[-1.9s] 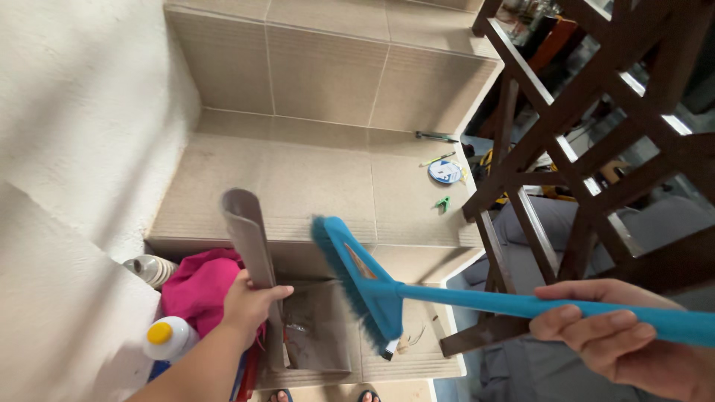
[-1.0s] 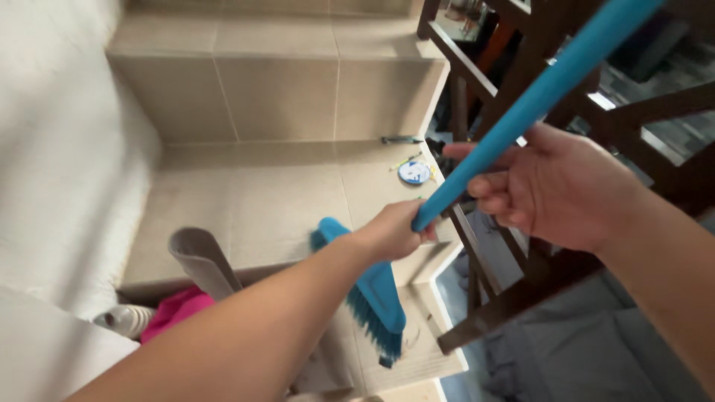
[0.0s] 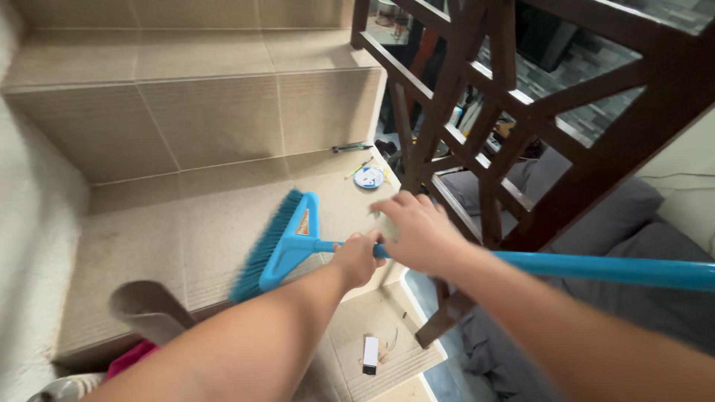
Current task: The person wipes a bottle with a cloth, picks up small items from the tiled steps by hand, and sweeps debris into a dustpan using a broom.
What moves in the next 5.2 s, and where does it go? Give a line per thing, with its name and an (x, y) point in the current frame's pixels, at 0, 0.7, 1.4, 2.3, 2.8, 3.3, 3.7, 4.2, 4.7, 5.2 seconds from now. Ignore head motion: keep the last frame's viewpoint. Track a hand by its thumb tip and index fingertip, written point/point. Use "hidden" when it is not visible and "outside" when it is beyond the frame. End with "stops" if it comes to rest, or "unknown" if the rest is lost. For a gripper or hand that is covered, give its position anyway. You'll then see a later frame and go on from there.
blue broom: (380, 251) (358, 218) (386, 201) (388, 207) (382, 194) (387, 172) (387, 175) (391, 180) (390, 213) (378, 184)
left hand: (383, 260)/(383, 244) (341, 261)/(323, 245) (323, 267)/(307, 255) (321, 260)/(311, 249) (319, 260)/(310, 250) (326, 253)/(313, 242) (322, 252)/(309, 241) (320, 249)/(307, 237) (313, 249)/(301, 238) (317, 253)/(316, 247)
right hand: (376, 236)/(366, 216) (400, 255)/(397, 237) (413, 229)/(412, 221) (426, 239)/(422, 226) (411, 220)/(407, 211) (403, 189)/(402, 187) (416, 200)/(416, 188) (422, 206)/(420, 193) (429, 247)/(425, 241) (407, 209)/(404, 195)

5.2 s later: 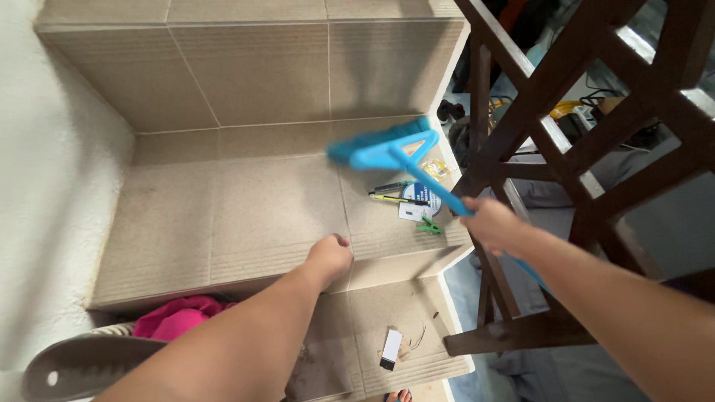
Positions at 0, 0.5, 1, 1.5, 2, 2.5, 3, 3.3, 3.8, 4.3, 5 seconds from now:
blue broom: (430, 183) (457, 205) (453, 195) (459, 184) (464, 177) (457, 173) (444, 164) (438, 161) (435, 162) (429, 160) (431, 166)
yellow and black pen: (398, 200) (398, 200) (398, 200) (398, 200) (398, 200) (398, 200) (398, 200) (398, 200) (375, 189) (353, 214) (353, 214)
dark green pen: (391, 186) (391, 186) (391, 186) (391, 186) (391, 186) (391, 186) (391, 186) (391, 186) (391, 186) (391, 186) (362, 198)
translucent white pen: (369, 163) (369, 163) (369, 163) (369, 163) (369, 163) (369, 163) (369, 163) (369, 163) (369, 163) (352, 165) (357, 199)
left hand: (345, 255)/(346, 245) (355, 252)/(357, 245) (368, 237)/(369, 232) (374, 212)/(379, 206) (351, 214)/(357, 205) (350, 202)/(358, 193) (384, 198)/(379, 187) (390, 206)/(386, 178) (360, 200)/(368, 196) (355, 183)/(362, 166) (358, 214)/(357, 198)
right hand: (463, 222)/(462, 201) (504, 262)/(503, 241) (485, 239)/(483, 221) (489, 228)/(486, 208) (491, 217)/(486, 199) (482, 202)/(477, 192) (471, 190)/(471, 184) (473, 189)/(472, 183) (474, 192)/(470, 184) stops

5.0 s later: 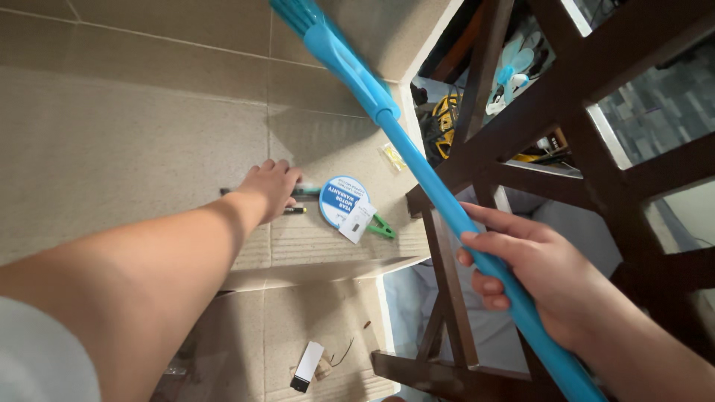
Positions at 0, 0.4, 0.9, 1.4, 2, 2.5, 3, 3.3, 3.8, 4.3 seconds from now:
blue broom: (422, 171) (424, 176) (417, 178) (415, 176) (415, 169) (431, 185) (435, 291) (459, 280) (384, 223) (431, 181)
yellow and black pen: (285, 210) (285, 210) (258, 200) (304, 186) (386, 216) (310, 197) (260, 248) hidden hidden hidden
dark green pen: (302, 192) (293, 188) (290, 208) (300, 190) (384, 222) (316, 205) (275, 241) (242, 245) (201, 214) (156, 193)
translucent white pen: (297, 184) (302, 181) (297, 205) (344, 213) (400, 221) (367, 228) (310, 240) (250, 252) (210, 218) (169, 192)
green clothespin: (381, 228) (381, 228) (381, 228) (381, 228) (383, 224) (313, 205) (278, 231) (253, 229) (222, 214) (191, 198)
left hand: (295, 204)/(299, 181) (272, 199)/(274, 174) (271, 213)/(273, 192) (293, 199)/(296, 194) (364, 218)/(372, 215) (293, 208)/(294, 201) (241, 247)/(246, 241) (217, 255)/(224, 241) (179, 227)/(185, 222) (173, 220)/(154, 221)
right hand: (474, 239)/(464, 215) (475, 242)/(464, 217) (467, 242)/(456, 217) (463, 242)/(451, 216) (470, 244)/(452, 212) (462, 258)/(454, 227) outside/(474, 354) outside/(507, 310) (461, 338)/(461, 268) (466, 227)/(455, 193)

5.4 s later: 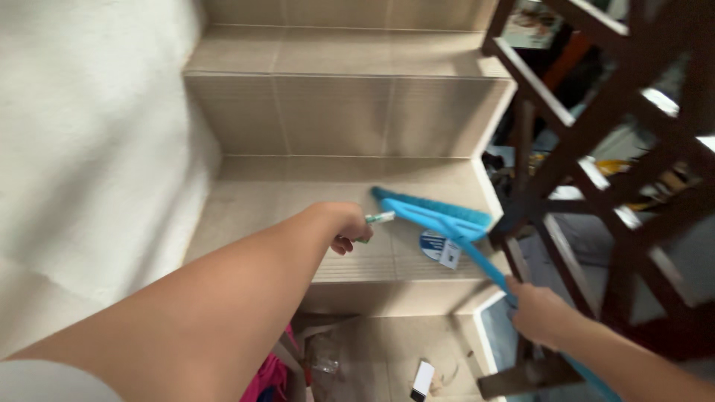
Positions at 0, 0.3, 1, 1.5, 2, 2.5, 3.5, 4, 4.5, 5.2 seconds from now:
blue broom: (475, 255) (519, 259) (496, 258) (478, 247) (462, 244) (476, 247) (522, 348) (505, 373) (493, 296) (483, 313)
gray-brown long-handled dustpan: (313, 363) (313, 363) (313, 363) (313, 363) (313, 363) (322, 361) (380, 340) (372, 339) (368, 337) (363, 339)
yellow and black pen: hidden hidden hidden hidden (248, 306) (267, 362) (328, 315) (319, 320) (316, 320) (313, 323)
dark green pen: (373, 219) (377, 210) (395, 219) (274, 188) (312, 256) (321, 298) (330, 298) (320, 304) (318, 302) (312, 305)
translucent white pen: (384, 217) (390, 207) (405, 213) (296, 185) hidden hidden (369, 257) (364, 261) (361, 259) (356, 259)
round blue and white warranty tag: (437, 243) (437, 243) (437, 243) (437, 243) (437, 243) (437, 243) (407, 340) (396, 354) stops
small white card: (450, 256) (450, 256) (450, 256) (450, 256) (450, 256) (450, 256) (422, 356) (406, 388) stops
small yellow and clear wrapper: (439, 227) (439, 227) (439, 227) (439, 227) (439, 227) (439, 227) (401, 346) (387, 364) stops
left hand: (368, 237)/(357, 240) (373, 235)/(360, 236) (392, 257)/(378, 246) (295, 227)/(272, 217) (310, 305)/(292, 300) (321, 318)/(320, 322) (373, 291)/(366, 295) (365, 294)/(359, 296) (359, 284)/(364, 287) (356, 289)/(356, 292)
right hand: (517, 313)/(513, 279) (555, 309)/(542, 267) (516, 301)/(508, 277) (495, 287)/(484, 261) (471, 282)/(477, 249) (501, 283)/(493, 247) outside/(564, 372) outside/(518, 374) (520, 334)/(504, 291) (520, 362)/(495, 315)

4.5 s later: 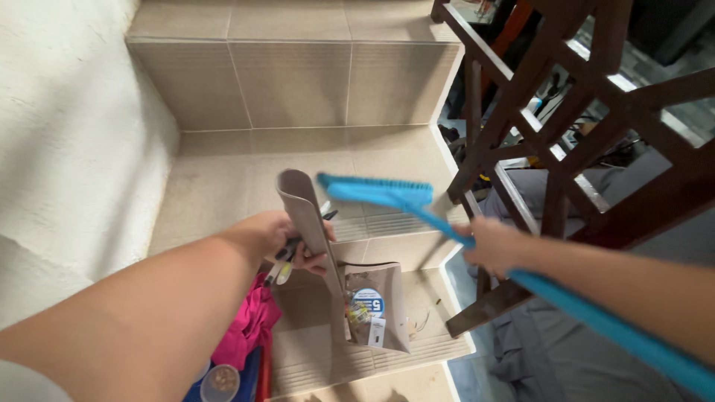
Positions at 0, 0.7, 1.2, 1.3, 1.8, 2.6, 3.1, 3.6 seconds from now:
blue broom: (445, 229) (437, 243) (462, 221) (470, 235) (491, 261) (456, 279) (409, 168) (427, 149)
gray-brown long-handled dustpan: (337, 281) (333, 283) (339, 283) (341, 282) (357, 285) (343, 282) (338, 281) (324, 285)
yellow and black pen: (287, 268) (284, 271) (291, 274) (295, 274) (314, 274) (292, 274) (288, 280) (269, 288)
dark green pen: (287, 251) (282, 254) (290, 257) (293, 257) (312, 258) (289, 258) (286, 263) (268, 269)
translucent white pen: (325, 209) (321, 209) (329, 213) (332, 214) (351, 217) (330, 217) (325, 218) (307, 222)
round blue and white warranty tag: (368, 305) (367, 305) (370, 304) (371, 306) (382, 308) (370, 307) (370, 305) (358, 305)
small white card: (377, 332) (375, 332) (381, 332) (383, 332) (394, 335) (381, 334) (380, 332) (367, 332)
small yellow and clear wrapper: (359, 315) (357, 314) (361, 314) (364, 316) (375, 318) (363, 316) (362, 312) (351, 315)
left hand: (325, 232)/(330, 234) (323, 237)/(323, 240) (327, 234)/(333, 237) (334, 240)/(337, 242) (358, 247)/(347, 260) (336, 239)/(332, 248) (328, 244)/(332, 248) (320, 255)/(313, 272)
right hand: (467, 256)/(454, 225) (468, 277)/(447, 245) (489, 248)/(472, 216) (502, 273)/(484, 246) (526, 310)/(511, 268) (503, 331)/(473, 279) (439, 191)/(423, 173) (448, 169)/(445, 157)

